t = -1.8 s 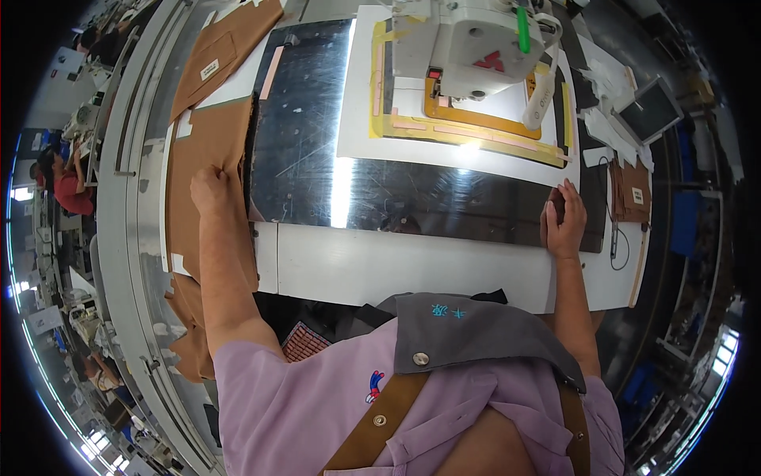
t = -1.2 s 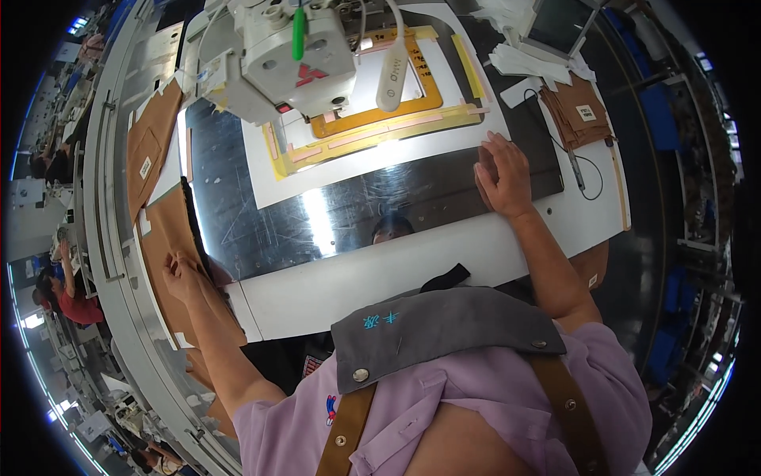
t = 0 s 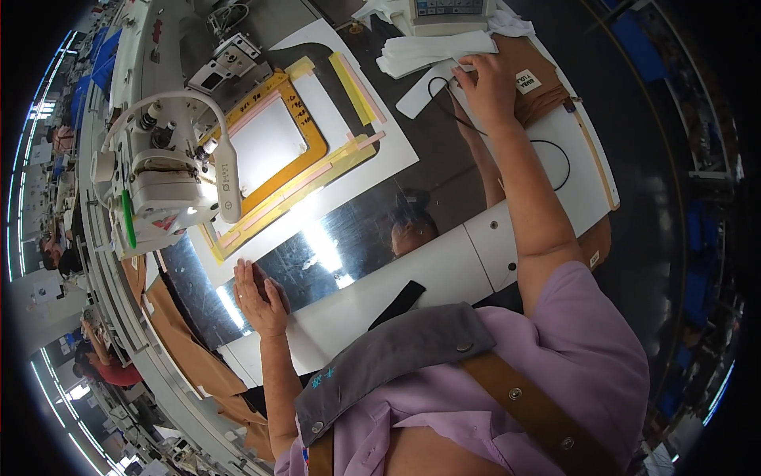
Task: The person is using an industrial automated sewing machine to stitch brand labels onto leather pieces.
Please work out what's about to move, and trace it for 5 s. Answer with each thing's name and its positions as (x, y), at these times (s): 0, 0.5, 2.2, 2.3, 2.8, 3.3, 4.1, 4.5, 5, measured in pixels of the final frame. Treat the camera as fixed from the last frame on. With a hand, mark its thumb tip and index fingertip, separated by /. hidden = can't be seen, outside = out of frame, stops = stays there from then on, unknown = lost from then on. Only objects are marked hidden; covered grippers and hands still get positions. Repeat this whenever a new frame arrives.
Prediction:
white backing strip: hidden hidden (421, 52) (418, 51) (356, 90) (308, 204) (298, 190) (295, 192) (292, 194)
left hand: (266, 283)/(248, 262) (275, 279)/(252, 259) (295, 243)/(282, 222) (295, 244)/(284, 225) (333, 226)/(308, 198) (289, 233)/(286, 222) (292, 234)/(271, 215) (285, 236)/(267, 218) (283, 237)/(267, 222)
right hand: (450, 72)/(459, 65) (416, 82)/(422, 62) (428, 51)/(425, 40) (428, 51)/(427, 45) (368, 114)/(371, 109) (341, 180)/(330, 180) (332, 168)/(330, 161) (332, 166)/(328, 159) (337, 167)/(336, 161)

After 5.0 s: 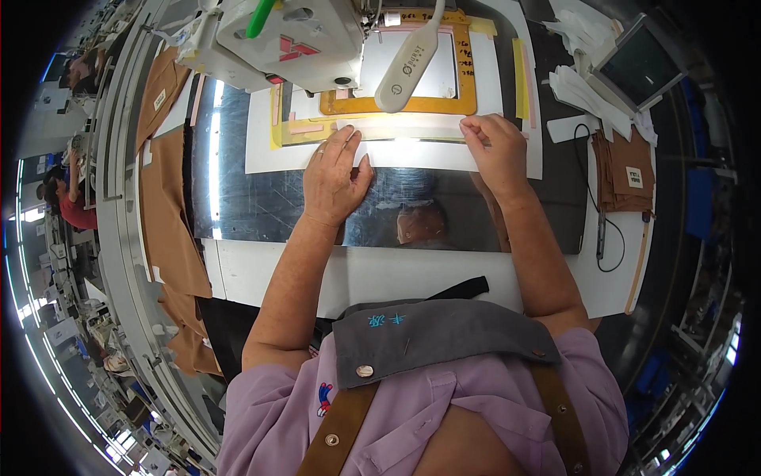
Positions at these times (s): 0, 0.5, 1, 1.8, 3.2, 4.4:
white backing strip: (404, 125) (409, 120) (405, 113) (411, 104) (413, 95) hidden
left hand: (363, 159)/(357, 134) (370, 161)/(360, 127) (383, 163)/(353, 113) (396, 169)/(359, 117) (406, 174)/(367, 113) (182, 181)/(175, 183)
right hand: (464, 131)/(467, 125) (446, 171)/(450, 138) (437, 171)/(457, 121) (434, 167)/(455, 119) (409, 162)/(433, 105) (492, 175)/(497, 144)

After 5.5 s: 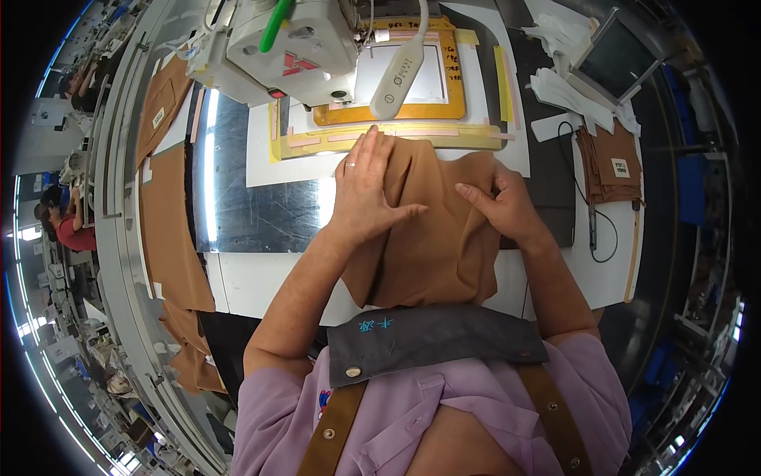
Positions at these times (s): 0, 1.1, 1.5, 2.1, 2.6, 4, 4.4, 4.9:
large brown leather panel: (428, 224) (415, 204) (409, 173) (412, 93) (424, 84) (386, 96) (390, 90) (402, 80)
left hand: (398, 178)/(389, 143) (316, 147)/(308, 153) (293, 107)/(284, 102) (263, 91)/(254, 84) (286, 139)/(274, 125) (324, 157)/(303, 121) (314, 164)/(304, 135) (301, 168)/(295, 141)
right hand: (463, 185)/(464, 162) (480, 132)/(489, 133) (467, 91)/(475, 94) (453, 12)/(463, 13) (473, 111)/(483, 78) (488, 122)/(490, 86) (486, 139)/(485, 103) (489, 163)/(494, 131)

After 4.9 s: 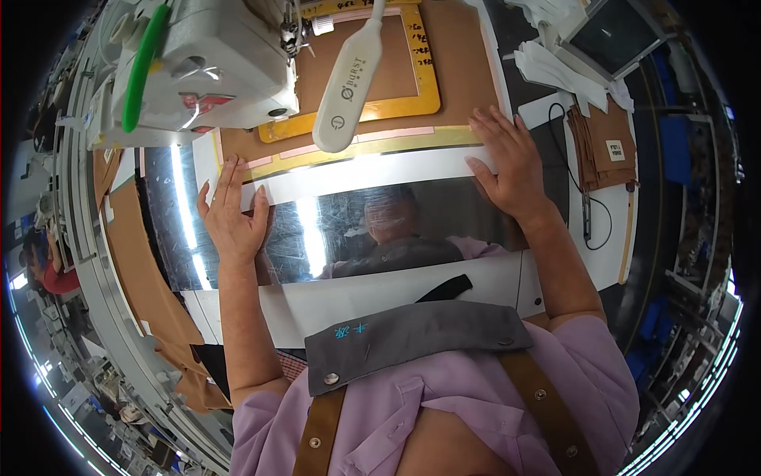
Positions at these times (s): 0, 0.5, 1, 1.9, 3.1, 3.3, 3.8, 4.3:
small brown piece with brand label: (609, 146) (609, 146) (609, 146) (609, 146) (550, 139) (400, 139) (397, 148) (384, 140)
left hand: (257, 190)/(244, 161) (251, 192)/(234, 163) (251, 187)/(238, 159) (241, 183)/(229, 158) (391, 195)/(394, 173) (382, 191)/(381, 178) (355, 176)/(350, 161) (351, 172)/(347, 161)
right hand: (469, 158)/(472, 120) (471, 157)/(480, 121) (477, 153)/(481, 120) (559, 122)/(568, 118) (523, 173)/(528, 173) (397, 204)/(402, 193) (342, 103)/(340, 98) (309, 115)/(306, 100)

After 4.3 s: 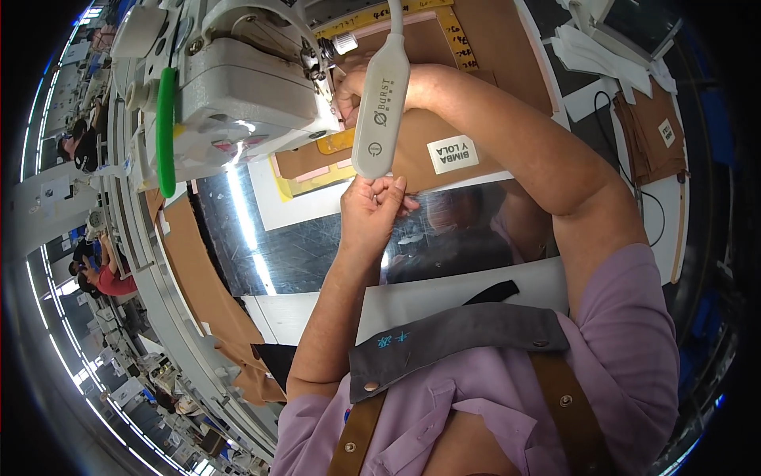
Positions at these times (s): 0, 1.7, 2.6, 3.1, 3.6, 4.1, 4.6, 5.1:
small brown piece with brand label: (430, 145) (397, 82) (384, 98) (380, 99) (375, 97) (391, 87) (391, 81) (391, 79)
left hand: (401, 179)/(397, 167) (380, 155)/(356, 126) (379, 162)/(353, 132) (361, 166)/(342, 132) (377, 167)/(347, 132) (385, 164)/(353, 132) (394, 161)/(361, 125) (393, 166)/(376, 138)
right hand: (353, 125)/(348, 110) (356, 32)/(349, 28) (342, 52)/(328, 43) (335, 54)/(326, 49) (338, 70)/(329, 52) (350, 100)/(345, 59) (355, 101)/(349, 65) (361, 97)/(348, 68)

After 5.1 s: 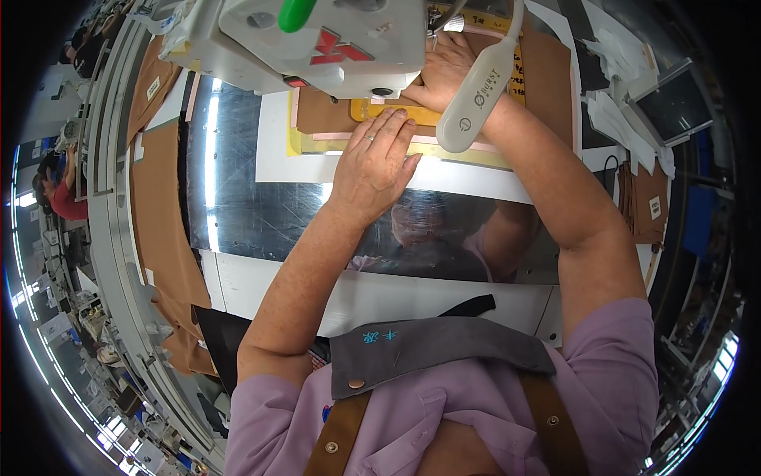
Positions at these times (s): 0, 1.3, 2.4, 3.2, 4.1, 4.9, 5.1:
small brown piece with brand label: (434, 77) (432, 76) (433, 81) (434, 79) (435, 80) (432, 123) (431, 135)
left hand: (415, 157)/(411, 125) (438, 168)/(430, 134) (420, 158)/(404, 118) (414, 157)/(405, 121) (410, 163)/(403, 126) (404, 220)/(400, 172) (401, 234)/(399, 186)
right hand: (401, 82)/(398, 51) (411, 92)/(404, 58) (404, 91)/(397, 54) (415, 84)/(392, 41) (401, 100)/(399, 55) (404, 155)/(403, 73) (405, 159)/(404, 86)

